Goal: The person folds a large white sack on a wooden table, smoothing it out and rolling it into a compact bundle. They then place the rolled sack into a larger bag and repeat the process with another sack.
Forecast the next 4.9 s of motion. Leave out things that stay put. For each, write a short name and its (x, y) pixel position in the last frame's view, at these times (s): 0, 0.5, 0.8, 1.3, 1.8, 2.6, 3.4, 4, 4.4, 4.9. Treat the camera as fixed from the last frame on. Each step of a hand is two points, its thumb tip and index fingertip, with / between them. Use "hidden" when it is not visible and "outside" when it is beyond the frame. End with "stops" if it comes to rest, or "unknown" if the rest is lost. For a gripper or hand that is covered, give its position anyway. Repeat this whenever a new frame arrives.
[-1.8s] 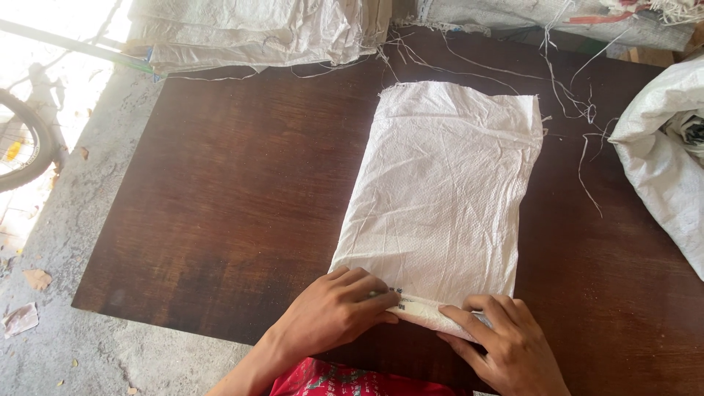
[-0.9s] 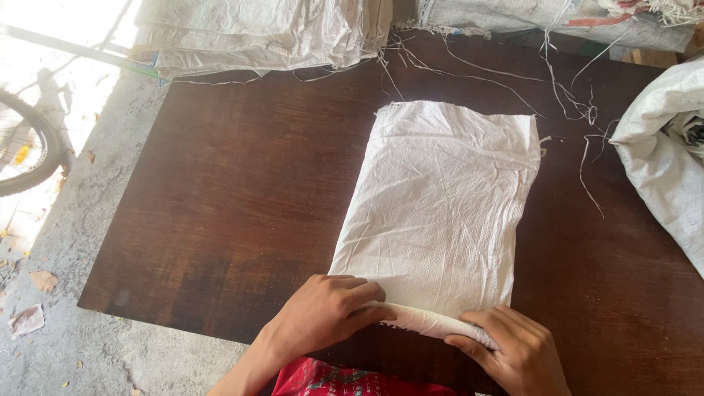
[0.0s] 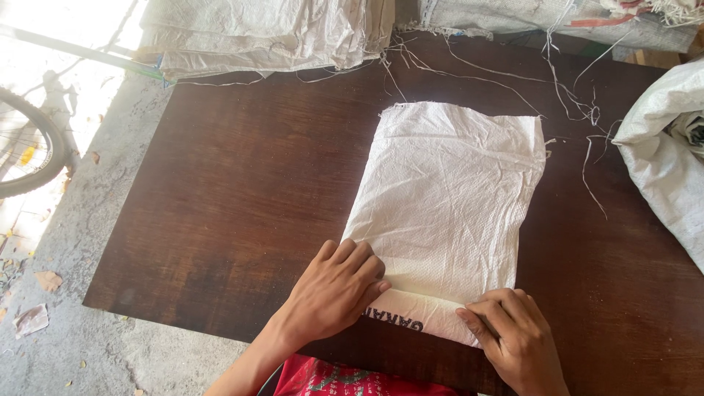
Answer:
white woven sack with black lettering: (444, 220) (444, 221) (439, 221) (441, 228) (439, 242) (443, 235) (443, 240) (436, 251) stops
left hand: (389, 285)/(372, 279) (390, 316)/(378, 290) (382, 329)/(378, 297) (387, 330)/(378, 301) (392, 318)/(369, 313) (384, 308)/(385, 295) (372, 324)/(375, 296) (377, 326)/(367, 304) (397, 325)/(371, 296) (378, 328)/(388, 315)
right hand: (460, 317)/(472, 314) (460, 317)/(472, 313) (452, 327)/(456, 300) (438, 349)/(445, 307) (442, 355)/(453, 328) (445, 331)/(451, 312) (456, 337)/(453, 304) (450, 339)/(458, 315) (439, 347)/(457, 307) (437, 344)/(449, 313)

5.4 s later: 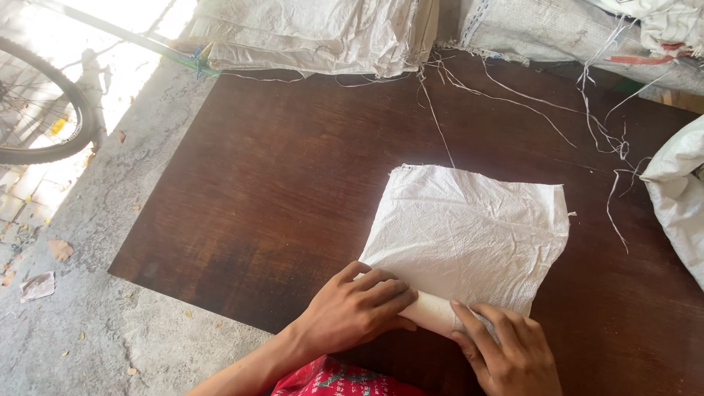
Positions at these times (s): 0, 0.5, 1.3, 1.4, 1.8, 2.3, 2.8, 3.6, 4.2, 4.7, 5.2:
white woven sack with black lettering: (462, 256) (454, 267) (458, 264) (459, 261) (457, 257) (453, 267) (449, 275) (453, 272) stops
left hand: (409, 330)/(414, 296) (411, 338)/(407, 303) (420, 322)/(418, 284) (425, 321)/(421, 280) (425, 314)/(425, 284) (435, 317)/(424, 291) (439, 333)/(423, 299) (446, 303)/(419, 289) (450, 305)/(432, 278) (446, 311)/(427, 283) (448, 301)/(429, 279)
right hand: (451, 346)/(459, 303) (446, 355)/(458, 309) (426, 340)/(445, 289) (422, 333)/(445, 285) (432, 326)/(448, 282) (420, 339)/(446, 301) (417, 340)/(440, 296) (416, 328)/(454, 296) (423, 329)/(454, 280) (423, 333)/(454, 288) (422, 326)/(452, 278)

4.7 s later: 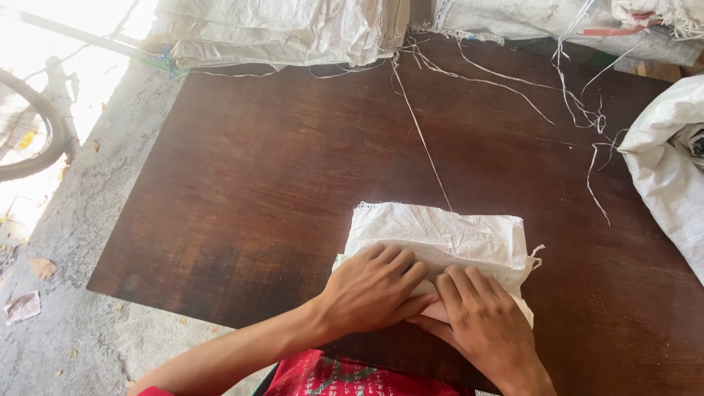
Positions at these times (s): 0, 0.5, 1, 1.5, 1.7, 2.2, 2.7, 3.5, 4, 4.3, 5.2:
white woven sack with black lettering: (435, 265) (434, 260) (432, 260) (430, 265) (427, 270) (426, 286) (426, 282) (433, 270) (431, 266) (431, 268) (429, 255)
left hand: (434, 301)/(413, 276) (435, 292)/(415, 271) (432, 290)/(410, 265) (432, 277)/(407, 259) (429, 292)/(406, 272) (425, 312)/(405, 272) (430, 272)/(405, 260) (407, 297)/(420, 244) (388, 280)/(419, 235) (381, 286)/(416, 238) (406, 278)/(421, 223)
right hand: (414, 325)/(441, 278) (412, 318)/(438, 268) (416, 308)/(435, 258) (409, 313)/(436, 250) (410, 320)/(436, 268) (410, 326)/(428, 270) (406, 315)/(437, 256) (413, 304)/(435, 246) (413, 300)/(434, 245) (411, 301)/(432, 241) (414, 280)/(437, 223)

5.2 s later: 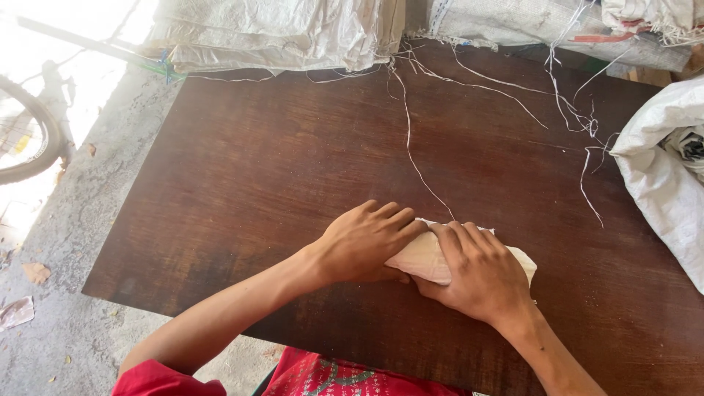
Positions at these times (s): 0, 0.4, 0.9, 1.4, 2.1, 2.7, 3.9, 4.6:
white woven sack with black lettering: (427, 255) (427, 253) (425, 251) (426, 252) (427, 251) (427, 256) (404, 232) (398, 241)
left hand: (404, 278)/(419, 223) (410, 277)/(417, 221) (408, 277)/(415, 219) (406, 272)/(409, 227) (405, 271)/(412, 226) (408, 283)/(404, 230) (408, 191)/(418, 162) (387, 191)/(404, 172)
right hand: (411, 280)/(435, 223) (411, 280)/(434, 221) (414, 281)/(436, 222) (414, 283)/(438, 224) (415, 284)/(437, 226) (430, 292)/(429, 222) (426, 308)/(402, 236) (424, 302)/(389, 277)

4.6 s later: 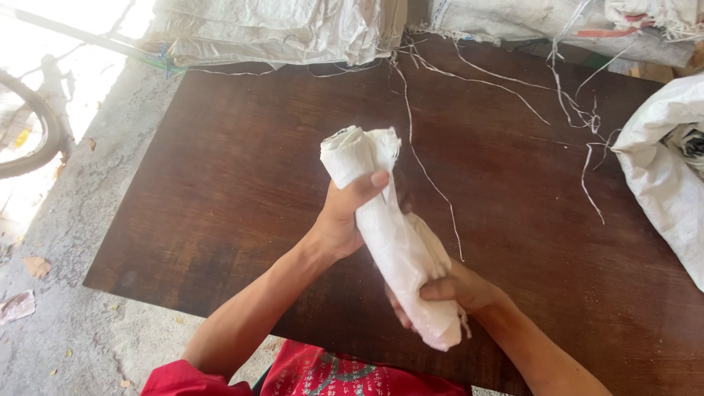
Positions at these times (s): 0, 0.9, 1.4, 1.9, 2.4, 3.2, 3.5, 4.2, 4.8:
white woven sack with black lettering: (394, 236) (375, 247) (392, 278) (388, 264) (388, 253) (386, 253) (393, 253) (378, 243) (375, 250)
left hand: (382, 186)/(399, 167) (335, 208)/(378, 152) (390, 245)/(398, 208) (399, 212)/(392, 186) (393, 192)/(382, 170) (392, 203)/(388, 150) (407, 240)/(425, 166) (381, 208)/(391, 188) (350, 186)/(382, 177)
right hand: (419, 296)/(384, 273) (406, 325)/(376, 268) (409, 341)/(370, 269) (391, 300)/(379, 261) (379, 313)/(384, 225) (383, 304)/(380, 251) (385, 292)/(391, 240) (380, 300)/(374, 259) (384, 310)/(370, 263)

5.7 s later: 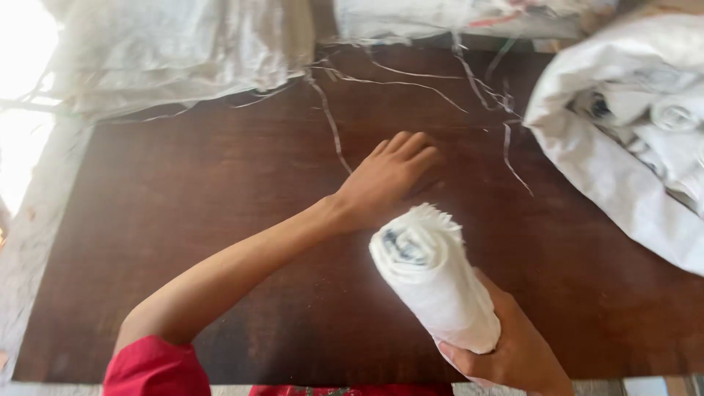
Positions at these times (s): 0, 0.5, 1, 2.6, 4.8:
white woven sack with black lettering: (438, 284) (474, 274) (488, 268) (664, 304) outside
large white bag of rolled sacks: (632, 137) outside (670, 162) outside hidden
left hand: (441, 185)/(446, 160) (549, 156)/(574, 143) (490, 186)/(488, 177) outside unknown
right hand: (444, 336)/(438, 285) (477, 331)/(478, 278) (493, 325)/(492, 276) (613, 350)/outside (612, 162)/(656, 147)

